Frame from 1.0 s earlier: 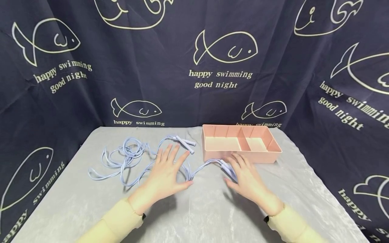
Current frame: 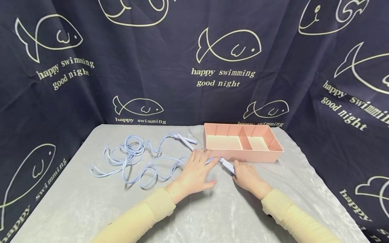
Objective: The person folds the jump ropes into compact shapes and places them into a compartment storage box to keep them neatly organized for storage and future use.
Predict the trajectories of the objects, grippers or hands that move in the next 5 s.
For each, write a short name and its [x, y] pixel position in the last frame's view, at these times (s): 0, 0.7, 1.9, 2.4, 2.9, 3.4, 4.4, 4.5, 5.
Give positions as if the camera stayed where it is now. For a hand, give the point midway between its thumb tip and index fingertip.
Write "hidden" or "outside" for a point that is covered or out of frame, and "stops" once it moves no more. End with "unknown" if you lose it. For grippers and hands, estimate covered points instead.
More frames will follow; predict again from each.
light blue jump rope: [214, 160] [223, 161] [216, 164] [213, 163] [207, 158] [204, 162] [202, 177] [202, 174] [203, 169]
left hand: [221, 170] [222, 165] [213, 161] [209, 160] [207, 156] [200, 183] [205, 157] [204, 150] [197, 137]
right hand: [239, 173] [238, 165] [227, 158] [222, 160] [226, 153] [238, 142] [225, 155] [223, 155] [218, 155]

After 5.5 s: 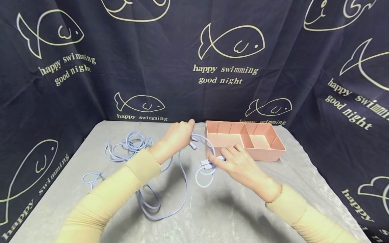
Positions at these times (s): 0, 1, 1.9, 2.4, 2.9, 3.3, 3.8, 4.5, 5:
light blue jump rope: [206, 167] [219, 141] [219, 142] [218, 151] [203, 171] [205, 167] [214, 150] [219, 135] [211, 144]
left hand: [192, 132] [201, 160] [198, 154] [210, 148] [205, 121] [203, 125] [201, 135] [212, 156] [213, 153]
right hand: [219, 155] [239, 137] [237, 140] [230, 146] [219, 163] [220, 159] [225, 147] [234, 134] [225, 142]

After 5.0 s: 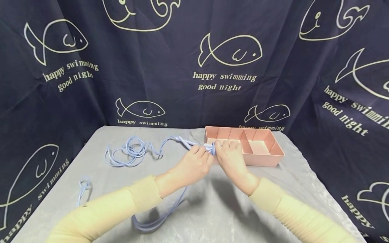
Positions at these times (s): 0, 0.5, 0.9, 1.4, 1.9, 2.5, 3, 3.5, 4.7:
light blue jump rope: [210, 148] [199, 171] [199, 173] [207, 159] [214, 141] [215, 143] [209, 163] [202, 180] [212, 138]
left hand: [212, 157] [205, 141] [201, 136] [202, 146] [208, 159] [211, 164] [209, 150] [203, 140] [205, 162]
right hand: [225, 147] [212, 162] [212, 166] [217, 157] [226, 142] [231, 141] [222, 156] [214, 169] [226, 138]

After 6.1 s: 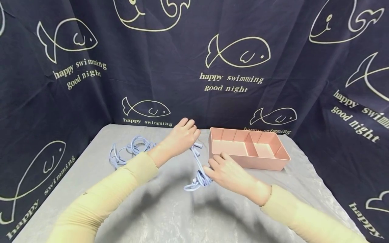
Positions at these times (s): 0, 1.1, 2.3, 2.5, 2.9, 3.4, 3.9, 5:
light blue jump rope: [201, 178] [218, 137] [207, 169] [205, 176] [208, 174] [213, 158] [224, 137] [211, 164]
left hand: [199, 132] [208, 168] [210, 132] [208, 129] [194, 119] [191, 125] [202, 148] [215, 141]
right hand: [215, 169] [229, 139] [217, 161] [213, 166] [215, 163] [227, 151] [239, 134] [224, 155]

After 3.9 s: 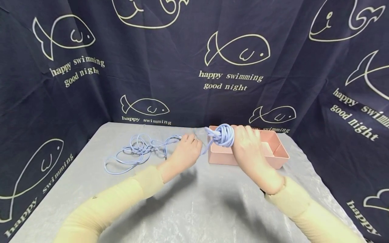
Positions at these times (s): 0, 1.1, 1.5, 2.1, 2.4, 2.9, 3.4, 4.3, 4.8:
light blue jump rope: [223, 136] [209, 163] [204, 174] [213, 157] [226, 138] [226, 134] [222, 146] [211, 173] [225, 141]
left hand: [201, 146] [214, 140] [207, 134] [206, 143] [209, 153] [215, 158] [215, 145] [209, 135] [212, 148]
right hand: [238, 133] [223, 154] [218, 163] [228, 151] [241, 135] [243, 133] [237, 144] [219, 163] [231, 143]

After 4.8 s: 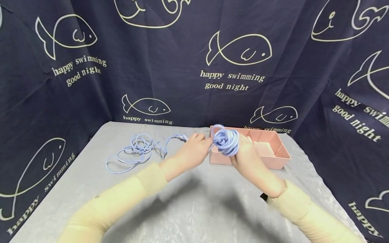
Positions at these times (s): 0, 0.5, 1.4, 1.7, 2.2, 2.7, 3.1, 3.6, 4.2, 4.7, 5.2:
light blue jump rope: [226, 141] [223, 144] [221, 146] [221, 148] [223, 146] [220, 147] [220, 144] [219, 144] [221, 142] [221, 141] [219, 145]
left hand: [213, 148] [216, 157] [211, 155] [214, 155] [213, 147] [213, 145] [218, 147] [218, 147] [211, 142] [218, 146] [217, 146]
right hand: [232, 143] [235, 146] [232, 152] [232, 153] [233, 151] [230, 152] [230, 150] [231, 151] [231, 148] [231, 148] [228, 149]

